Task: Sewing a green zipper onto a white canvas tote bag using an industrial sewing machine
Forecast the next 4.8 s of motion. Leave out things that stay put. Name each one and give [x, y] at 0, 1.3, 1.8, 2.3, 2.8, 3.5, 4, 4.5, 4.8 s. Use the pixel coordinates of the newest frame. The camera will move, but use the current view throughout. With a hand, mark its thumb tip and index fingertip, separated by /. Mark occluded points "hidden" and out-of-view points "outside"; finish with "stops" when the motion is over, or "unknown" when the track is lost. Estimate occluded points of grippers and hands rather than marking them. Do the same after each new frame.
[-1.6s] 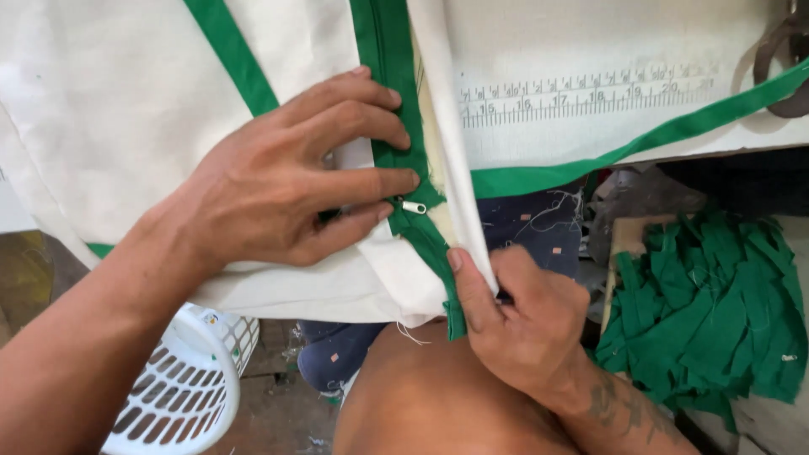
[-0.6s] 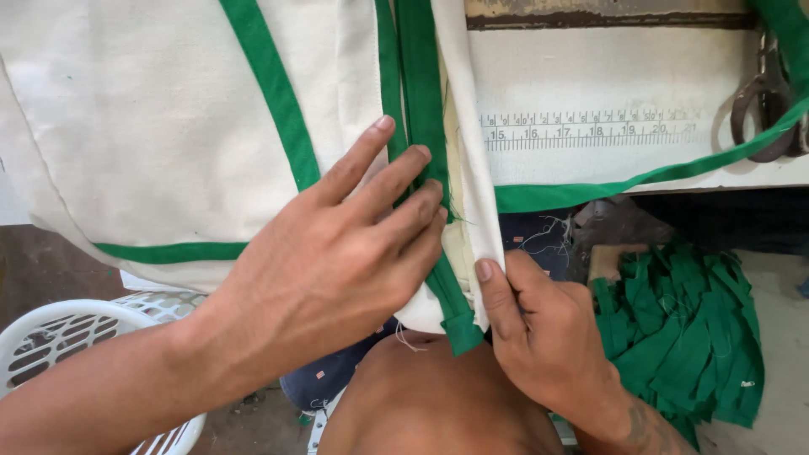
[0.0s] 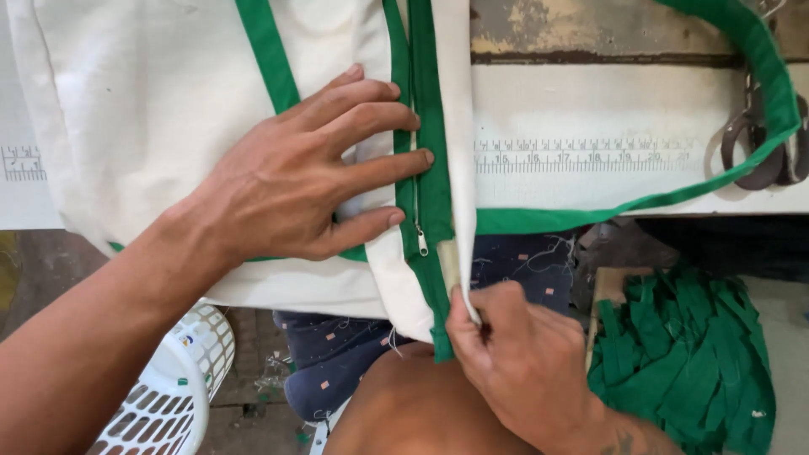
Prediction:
white canvas tote bag with green straps and zipper: [265, 88] [275, 81] [282, 56] [268, 4] [238, 24] [248, 18] [270, 44] [251, 58] [250, 50]
left hand: [407, 221]/[426, 164] [421, 154]/[436, 93] [416, 124]/[434, 69] [405, 64]/[432, 9] [398, 226]/[398, 219] [363, 148]/[412, 82] [425, 340]/[414, 305] [403, 195]/[428, 137] [427, 183]/[431, 133]
right hand: [455, 301]/[481, 316] [449, 179]/[443, 79] [447, 160]/[445, 53] [447, 102]/outside [427, 66]/outside [456, 181]/[474, 204] [482, 180]/[494, 220] [444, 217]/[475, 226] [453, 220]/[461, 229]

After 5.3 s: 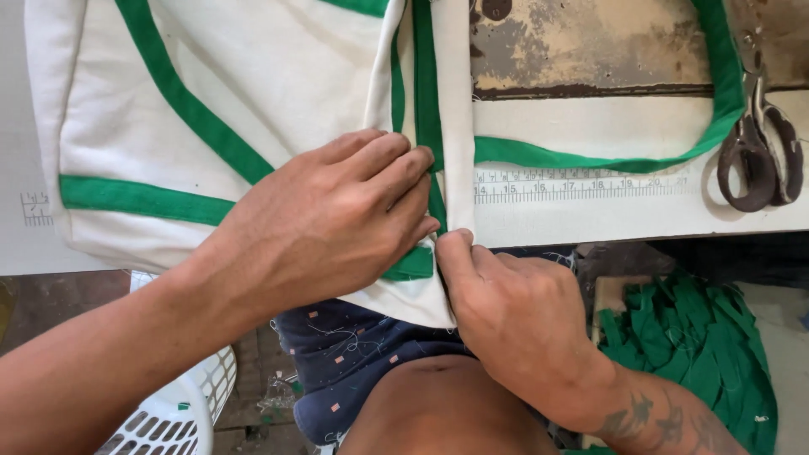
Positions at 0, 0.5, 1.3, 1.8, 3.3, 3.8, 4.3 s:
white canvas tote bag with green straps and zipper: [265, 95] [260, 90] [266, 79] [268, 98] [264, 42] outside outside
left hand: [437, 219]/[411, 181] [432, 201]/[426, 189] [422, 229]/[440, 174] [425, 214]/[434, 167] [410, 155]/[433, 94] [403, 94]/[425, 37] [398, 65]/[419, 22]
right hand: [453, 243]/[465, 265] [456, 256]/[466, 261] [455, 205]/[458, 132] [450, 211]/[453, 137] [451, 165]/[445, 87] [455, 104]/[443, 25] [457, 70]/outside

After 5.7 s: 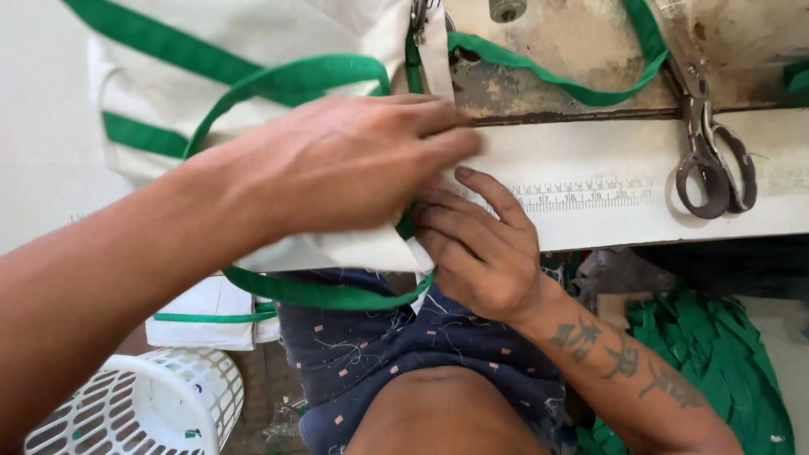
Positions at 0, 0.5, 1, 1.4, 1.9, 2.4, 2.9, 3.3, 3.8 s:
white canvas tote bag with green straps and zipper: [278, 82] [285, 82] [282, 72] [271, 77] [273, 46] [274, 59] [261, 55] [254, 53] [261, 42]
large metal tailor's scissors: [696, 114] [696, 114] [696, 114] [696, 114] [696, 114] [696, 114] [696, 114] [696, 114] [674, 134]
left hand: [442, 185]/[451, 167] [396, 171]/[418, 140] [431, 262]/[399, 204] [410, 257]/[387, 275] [409, 185]/[378, 165] [411, 180]/[405, 152] [382, 129]/[401, 130] [373, 130]/[386, 122] [384, 141]/[407, 138]
right hand: [431, 242]/[416, 232] [418, 263]/[421, 250] [457, 168]/[486, 196] [414, 174]/[456, 195] [460, 178]/[468, 181] [443, 163]/[474, 156] [574, 103]/[581, 101] [653, 39]/[664, 27] [655, 134]/[677, 86]

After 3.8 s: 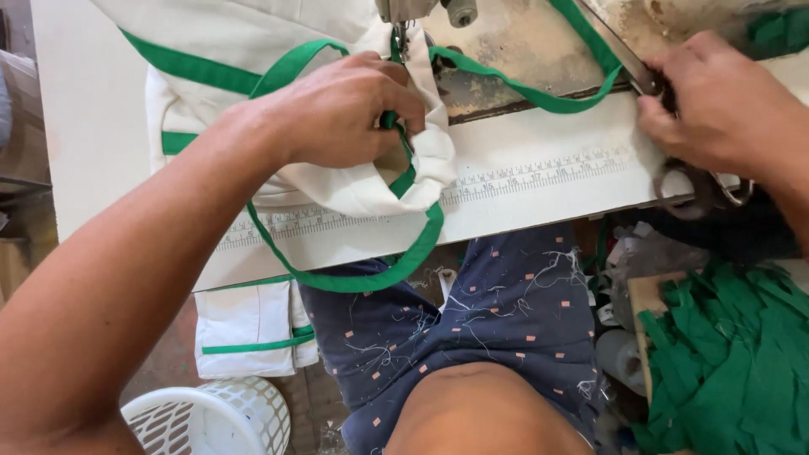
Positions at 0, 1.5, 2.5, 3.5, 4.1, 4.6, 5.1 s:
white canvas tote bag with green straps and zipper: [291, 76] [285, 67] [299, 117] [289, 113] [288, 116] stops
large metal tailor's scissors: [660, 101] [537, 246] [709, 65] [737, 91] stops
left hand: [396, 140]/[415, 137] [393, 151]/[418, 123] [450, 258]/[432, 284] [421, 147]/[417, 135] [414, 172]/[425, 141] [420, 103]/[405, 83] [391, 141]/[410, 133]
right hand: [644, 105]/[657, 61] [482, 221]/[507, 261] [692, 80]/[720, 28] [452, 172]/[446, 159] [441, 182]/[442, 165] [436, 162]/[427, 112] [442, 165]/[427, 110]

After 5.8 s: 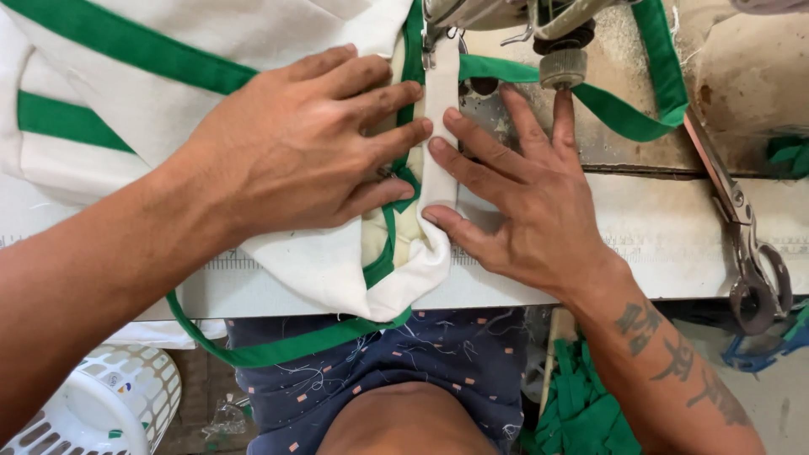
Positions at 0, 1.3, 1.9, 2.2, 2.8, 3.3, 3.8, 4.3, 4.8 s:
white canvas tote bag with green straps and zipper: [227, 101] [221, 128] [219, 88] [233, 64] [220, 83] [254, 61] [220, 81] [211, 96] [208, 101]
left hand: [409, 197]/[427, 123] [398, 339]/[381, 337] [423, 334]/[366, 312] [445, 205]/[444, 167] [388, 198]/[390, 199] [481, 146]/[451, 162] [435, 204]/[461, 144] [422, 207]/[463, 139] [410, 197]/[432, 143]
right hand: [427, 215]/[429, 146] [438, 176]/[438, 113] [421, 243]/[424, 227] [433, 244]/[425, 204] [433, 270]/[412, 243] [458, 283]/[418, 235] [462, 266]/[425, 239] [429, 206]/[447, 125] [424, 210]/[437, 126]

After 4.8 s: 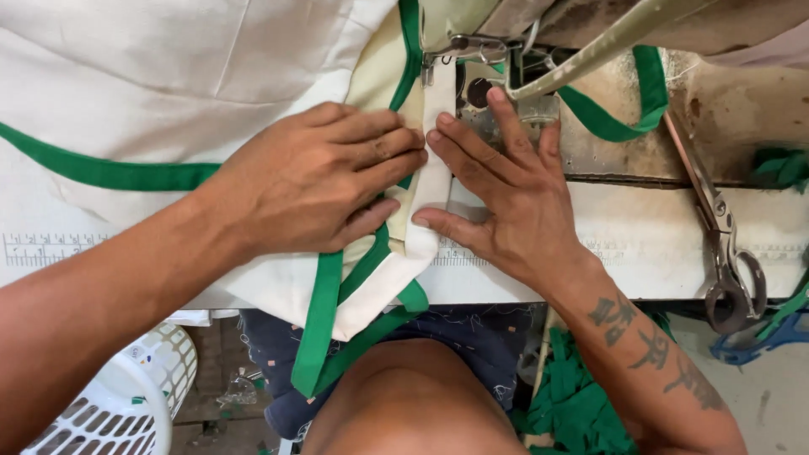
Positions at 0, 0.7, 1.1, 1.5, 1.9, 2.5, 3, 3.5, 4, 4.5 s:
white canvas tote bag with green straps and zipper: [221, 120] [237, 98] [234, 99] [244, 106] [228, 112] [236, 114] [233, 105] [221, 110] [226, 113] [221, 129]
left hand: [403, 207]/[425, 157] [402, 176]/[417, 125] [402, 169]/[419, 115] [376, 366]/[391, 249] [410, 303]/[405, 298] [417, 193]/[423, 115] [412, 190]/[417, 106] [410, 291]/[393, 290] [405, 223]/[430, 168] [398, 220]/[416, 163]
right hand: [417, 214]/[430, 141] [422, 190]/[433, 111] [421, 185]/[434, 97] [425, 178]/[441, 98] [433, 180]/[442, 94] [425, 184]/[437, 97] [434, 173]/[446, 78] [451, 213]/[415, 183] [449, 272]/[420, 213] [448, 257]/[418, 211]

